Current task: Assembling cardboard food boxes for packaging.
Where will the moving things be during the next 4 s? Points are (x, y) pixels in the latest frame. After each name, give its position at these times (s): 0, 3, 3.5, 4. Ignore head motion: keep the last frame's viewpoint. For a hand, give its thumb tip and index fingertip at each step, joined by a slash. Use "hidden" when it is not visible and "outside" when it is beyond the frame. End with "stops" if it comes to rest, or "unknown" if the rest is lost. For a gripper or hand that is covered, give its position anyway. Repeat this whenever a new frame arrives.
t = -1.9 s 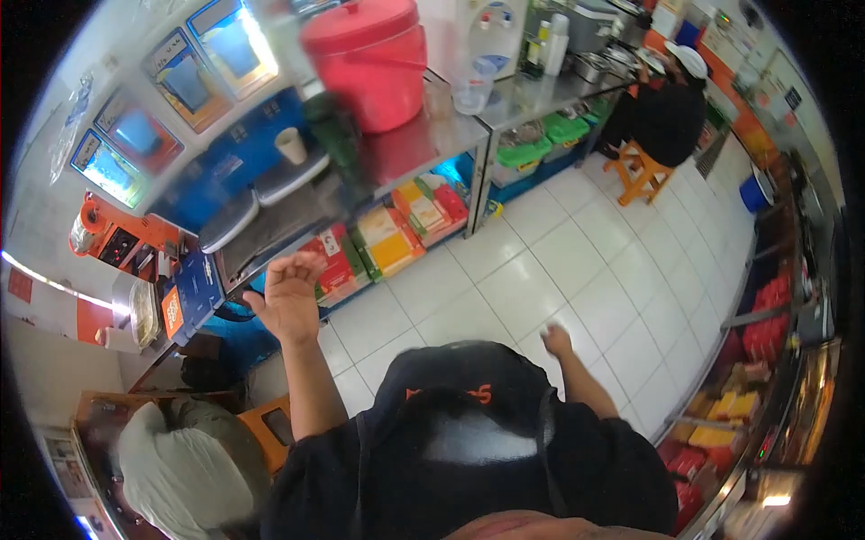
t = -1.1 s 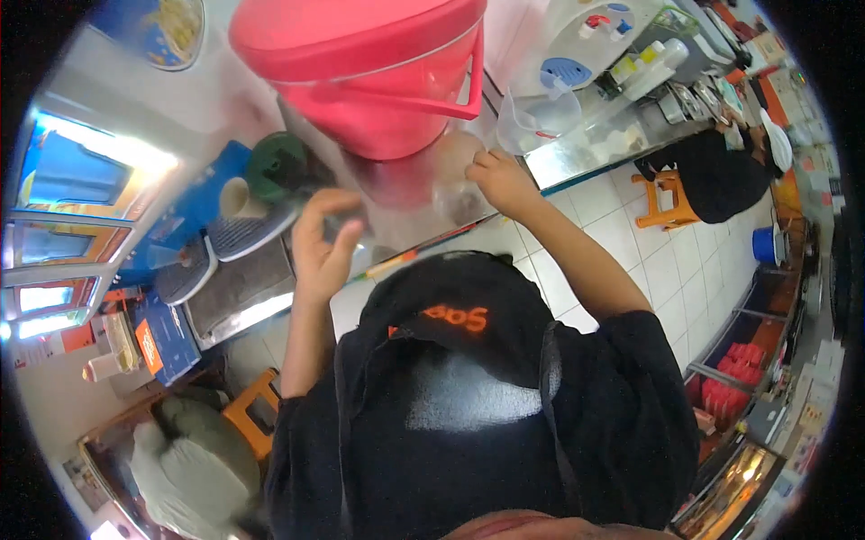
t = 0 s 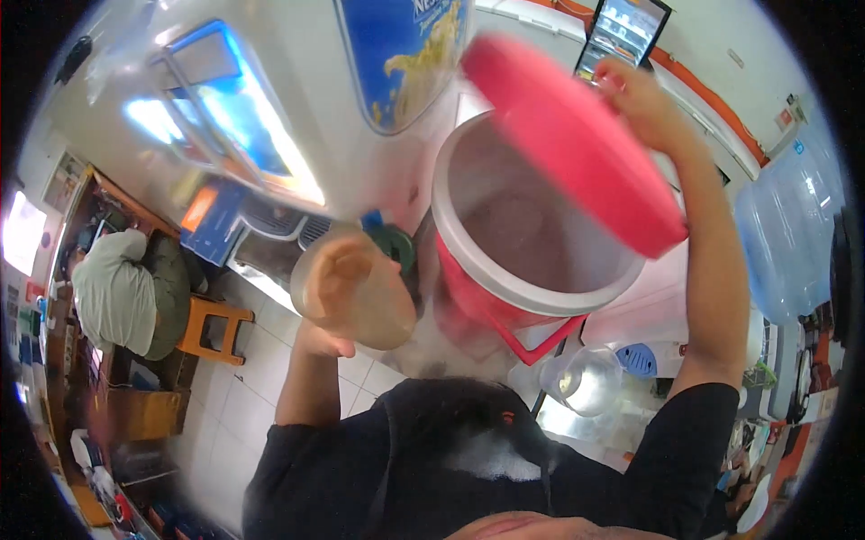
translucent plastic cup: (357, 290) hidden hidden (507, 162)
metal ice scoop: hidden (521, 285) (474, 268) (487, 221)
right hand: (604, 89)/(600, 70) (551, 304)/(553, 297) (462, 302)/(470, 298) (498, 251)/(504, 256)

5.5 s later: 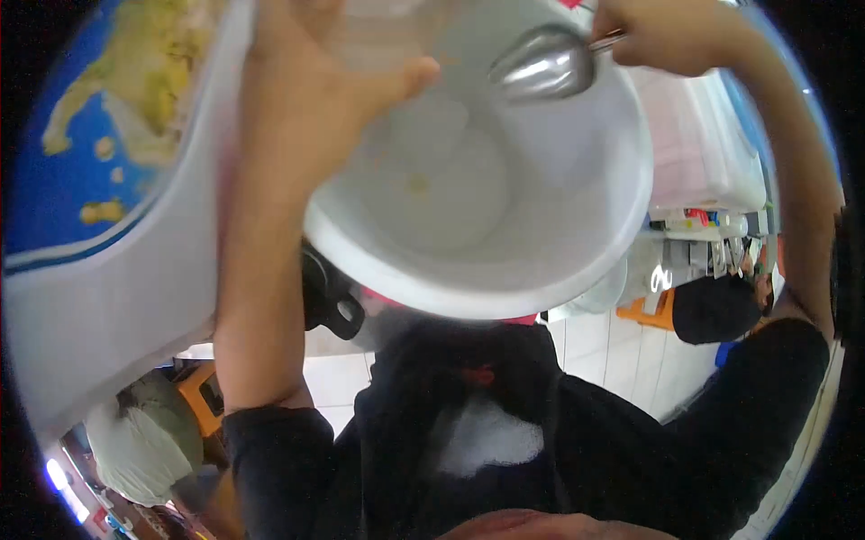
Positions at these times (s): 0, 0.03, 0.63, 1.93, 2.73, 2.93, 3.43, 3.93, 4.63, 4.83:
translucent plastic cup: (385, 32) (382, 38) hidden (376, 24) (433, 58) (426, 39) (423, 32) (409, 221) (747, 267) (725, 265)
round red ice bucket lid: hidden hidden hidden outside outside outside outside (732, 8) (464, 80) (464, 80)
metal ice scoop: (545, 65) (529, 88) (423, 204) (446, 211) (618, 18) (468, 184) (468, 184) hidden hidden hidden
left hand: (429, 69)/outside (431, 54)/outside (425, 124)/(366, 19) (423, 69)/outside (431, 130)/(400, 17) (437, 119)/outside (446, 116)/outside unknown
right hand: (630, 54)/(643, 55) (601, 71)/(617, 70) (466, 207)/(447, 194) (553, 237)/(534, 245) (717, 53)/(701, 29) outside unknown

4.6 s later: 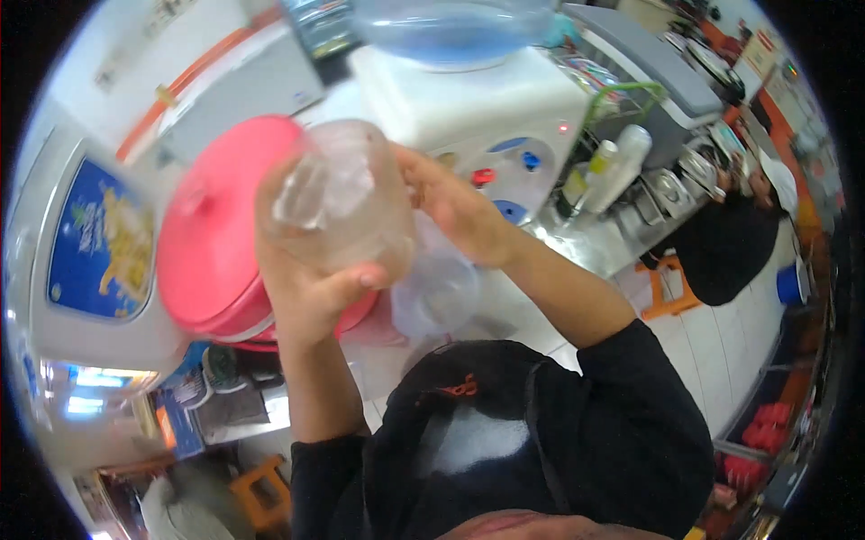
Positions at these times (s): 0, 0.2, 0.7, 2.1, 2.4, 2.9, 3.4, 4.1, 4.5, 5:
translucent plastic cup: (343, 202) (516, 198) (525, 203) (507, 204) stops
left hand: (382, 273)/(306, 154) (529, 250)/(476, 166) (523, 157)/(562, 98) (534, 150)/(550, 91) stops
right hand: (430, 216)/(375, 145) (511, 265)/(510, 160) (512, 228)/(538, 188) (496, 229)/(521, 182) unknown

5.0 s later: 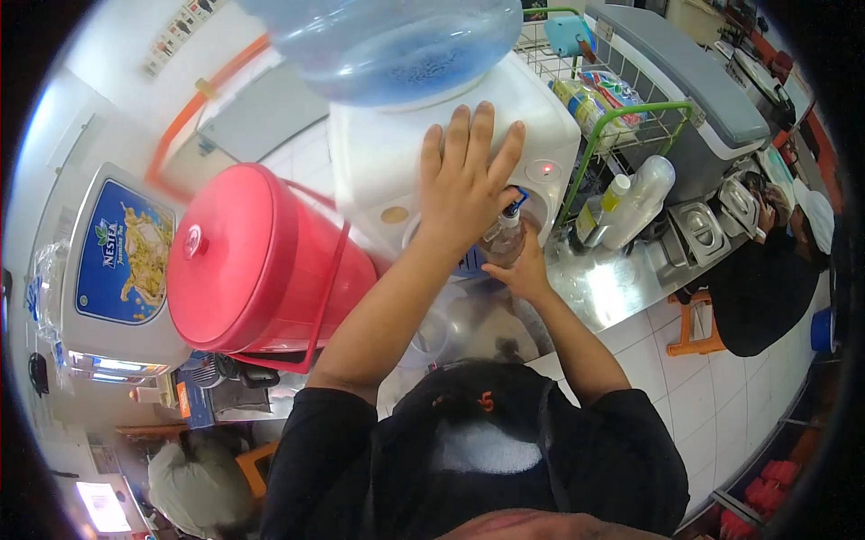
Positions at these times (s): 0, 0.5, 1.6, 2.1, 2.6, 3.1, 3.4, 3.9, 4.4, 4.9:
translucent plastic cup: (503, 242) (503, 239) (502, 240) (501, 241) (499, 239) (499, 241) (509, 238) (417, 384) outside outside
left hand: (511, 197)/(520, 125) (512, 195)/(520, 124) (513, 194)/(521, 124) (514, 193)/(520, 124) (512, 188)/(522, 121) (507, 186)/(517, 126) (484, 256)/(496, 182) (336, 464)/(326, 461) outside outside
right hand: (486, 267)/(519, 216) (487, 266)/(519, 215) (485, 267)/(520, 215) (485, 268)/(519, 216) (484, 265)/(519, 215) (484, 267)/(518, 218) (495, 271)/(518, 221) (423, 434)/(408, 338) outside outside

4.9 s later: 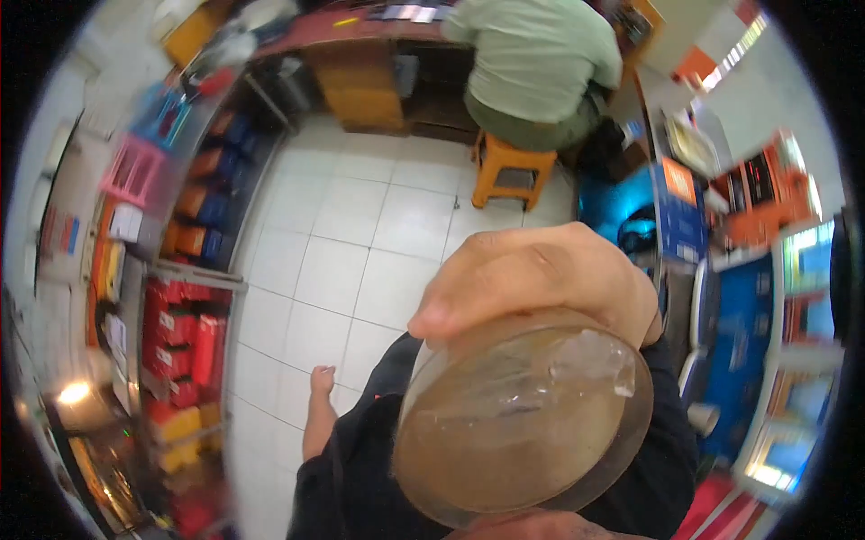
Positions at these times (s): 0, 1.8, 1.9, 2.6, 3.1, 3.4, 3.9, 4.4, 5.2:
translucent plastic cup: (520, 412) outside outside outside outside outside outside outside outside
left hand: (334, 365)/(328, 366) (294, 166)/(292, 169) (252, 142)/(251, 144) (259, 67)/(254, 68) (261, 67)/(254, 70) (263, 62)/(256, 66) stops
right hand: (494, 370)/(432, 330) outside outside outside outside outside outside outside outside

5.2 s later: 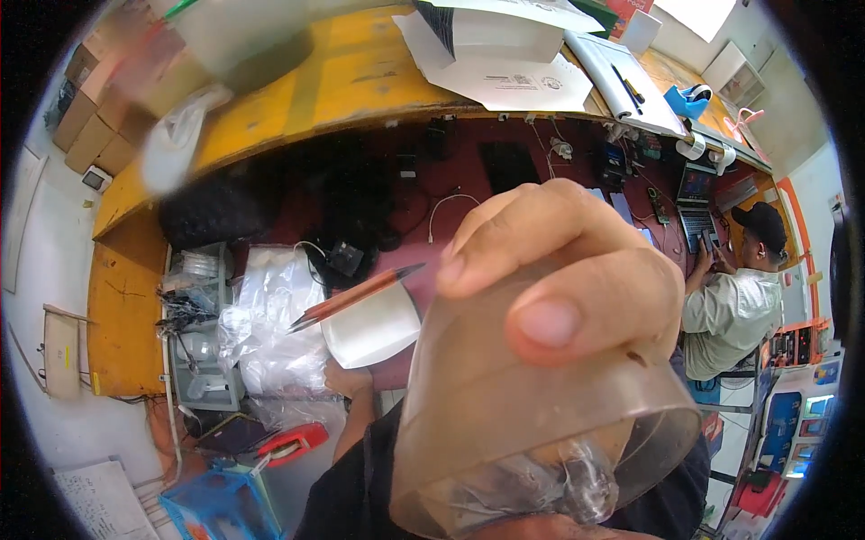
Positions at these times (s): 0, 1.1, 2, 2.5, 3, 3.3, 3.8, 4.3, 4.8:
translucent plastic cup: (541, 412) (521, 410) (515, 429) (518, 428) (519, 436) (516, 444) (527, 432) (562, 440) (565, 442)
right hand: (550, 452)/(511, 351) (527, 514)/(507, 438) (563, 516)/(552, 387) (567, 520)/(558, 409) (577, 525)/(564, 420) outside/(566, 466) (579, 504)/(550, 428) (597, 536)/(580, 477) outside/(607, 518)

